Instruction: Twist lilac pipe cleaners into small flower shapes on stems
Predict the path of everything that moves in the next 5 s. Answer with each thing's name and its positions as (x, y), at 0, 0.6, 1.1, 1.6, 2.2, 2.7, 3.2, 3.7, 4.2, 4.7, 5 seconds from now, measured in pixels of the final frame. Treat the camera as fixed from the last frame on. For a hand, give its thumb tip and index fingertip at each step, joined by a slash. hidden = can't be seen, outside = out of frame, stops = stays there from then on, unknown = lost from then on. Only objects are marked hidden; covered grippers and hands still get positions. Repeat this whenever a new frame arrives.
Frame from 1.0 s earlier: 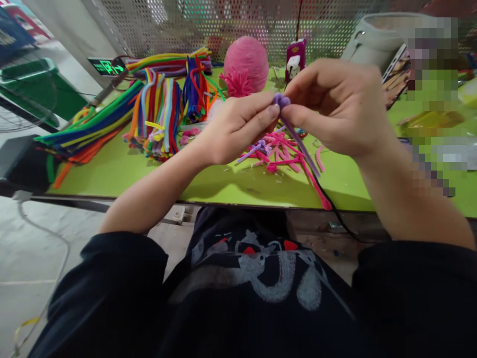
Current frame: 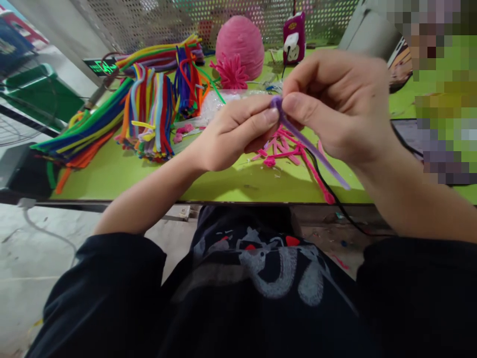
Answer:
lilac pipe cleaner flower: (279, 107) (276, 99) (273, 121) (276, 138) (285, 153) (281, 139) (281, 120) (279, 89) (276, 102) (277, 105) (277, 117)
left hand: (291, 108)/(256, 144) (275, 87)/(273, 125) (287, 131)/(262, 128) (277, 143)/(269, 132) (274, 144)/(271, 152) (284, 138)/(269, 136) (286, 118)/(267, 120) (290, 100)/(280, 99) (289, 110)/(272, 119) (285, 114)/(267, 122) (276, 130)/(272, 132)
right hand: (264, 110)/(284, 113) (283, 111)/(287, 112) (267, 129)/(280, 131) (272, 141)/(290, 146) (284, 161)/(295, 162) (278, 145)/(292, 153) (280, 128)/(291, 140) (271, 105)/(278, 116) (277, 109)/(279, 113) (265, 119)/(282, 115) (282, 123)/(288, 122)

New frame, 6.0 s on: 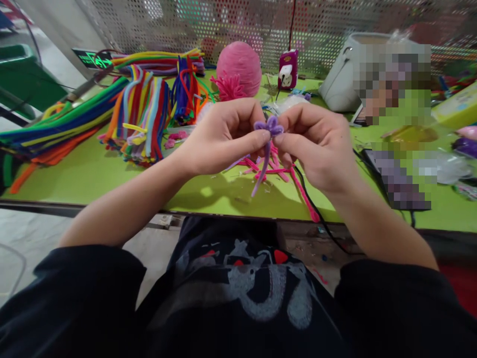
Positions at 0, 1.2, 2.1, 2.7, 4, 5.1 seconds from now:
lilac pipe cleaner flower: (271, 128) (265, 131) (269, 140) (264, 143) (270, 134) (274, 137)
left hand: (286, 143)/(257, 142) (276, 138)/(251, 140) (273, 117)/(264, 132) (276, 129)/(263, 132) (270, 139)/(255, 144) (277, 132)/(269, 141)
right hand: (261, 138)/(279, 138) (276, 140)/(276, 134) (268, 143)/(283, 147) (266, 137)/(271, 152) (280, 131)/(274, 125) (281, 140)/(281, 140)

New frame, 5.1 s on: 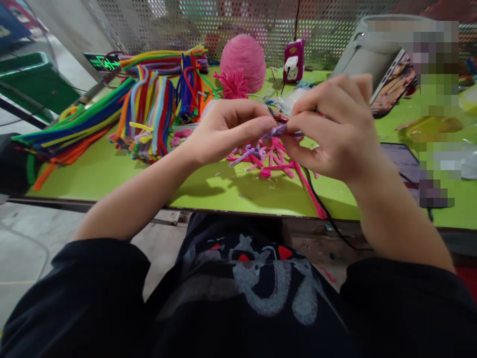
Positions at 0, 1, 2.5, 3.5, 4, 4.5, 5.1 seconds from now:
lilac pipe cleaner flower: (277, 130) (278, 122) (285, 142) (274, 135) (275, 122) (271, 122) (270, 121)
left hand: (281, 125)/(272, 135) (280, 118)/(272, 127) (272, 148)/(267, 154) (281, 145)/(275, 132) (275, 137)/(270, 121) (275, 144)/(266, 153) (277, 124)/(256, 136)
right hand: (285, 133)/(285, 133) (276, 129)/(283, 135) (290, 142)/(298, 152) (280, 129)/(289, 136) (270, 121)/(287, 129) (284, 115)/(290, 126) (275, 118)/(286, 126)

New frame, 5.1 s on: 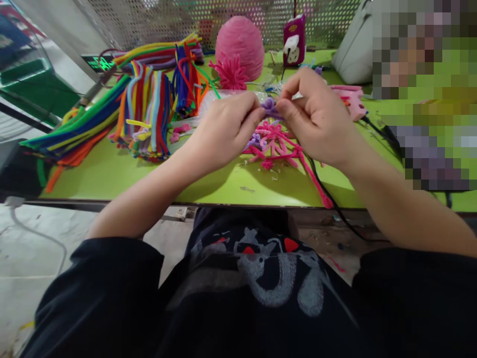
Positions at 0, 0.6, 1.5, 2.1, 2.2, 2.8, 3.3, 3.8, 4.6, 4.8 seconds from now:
lilac pipe cleaner flower: (269, 107) (274, 115) (273, 109) (276, 112) (275, 117) (274, 112) (278, 122) (281, 128) (272, 138) (272, 147)
left hand: (276, 110)/(255, 125) (279, 114)/(262, 134) (276, 113)/(262, 130) (279, 114)/(259, 136) (279, 121)/(261, 140) (280, 115)/(263, 133) (279, 127)/(260, 145) (285, 130)/(265, 148) (289, 151)/(261, 157) (284, 150)/(265, 167)
right hand: (274, 103)/(286, 112) (263, 117)/(281, 122) (265, 113)/(277, 107) (272, 116)/(285, 119) (270, 119)/(286, 123) (268, 112)/(286, 115) (276, 123)/(287, 124) (275, 139)/(280, 130) (276, 145)/(283, 141) (273, 168)/(294, 156)

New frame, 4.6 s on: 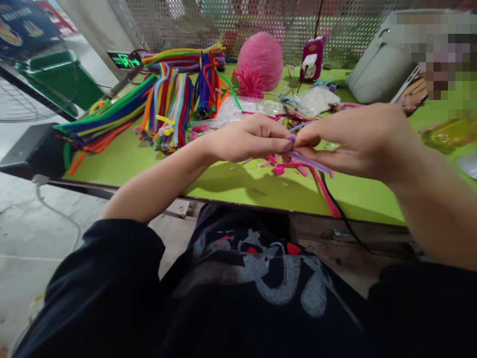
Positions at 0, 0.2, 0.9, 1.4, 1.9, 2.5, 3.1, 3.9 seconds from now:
lilac pipe cleaner flower: (291, 144) (292, 153) (298, 135) (300, 134) (296, 131) (286, 102) (291, 104) (287, 114)
left hand: (307, 158)/(278, 161) (304, 156)/(281, 170) (313, 146)/(282, 158) (310, 141)/(281, 159) (302, 142)/(264, 146) (287, 106)/(281, 125) (287, 109)/(287, 113) (286, 119)/(274, 129)
right hand: (294, 152)/(301, 149) (291, 172)/(312, 163) (294, 151)/(316, 147) (311, 131)/(327, 123) (302, 138)/(303, 140) (294, 121)/(292, 113) (277, 132)/(298, 105) (296, 121)/(294, 124)

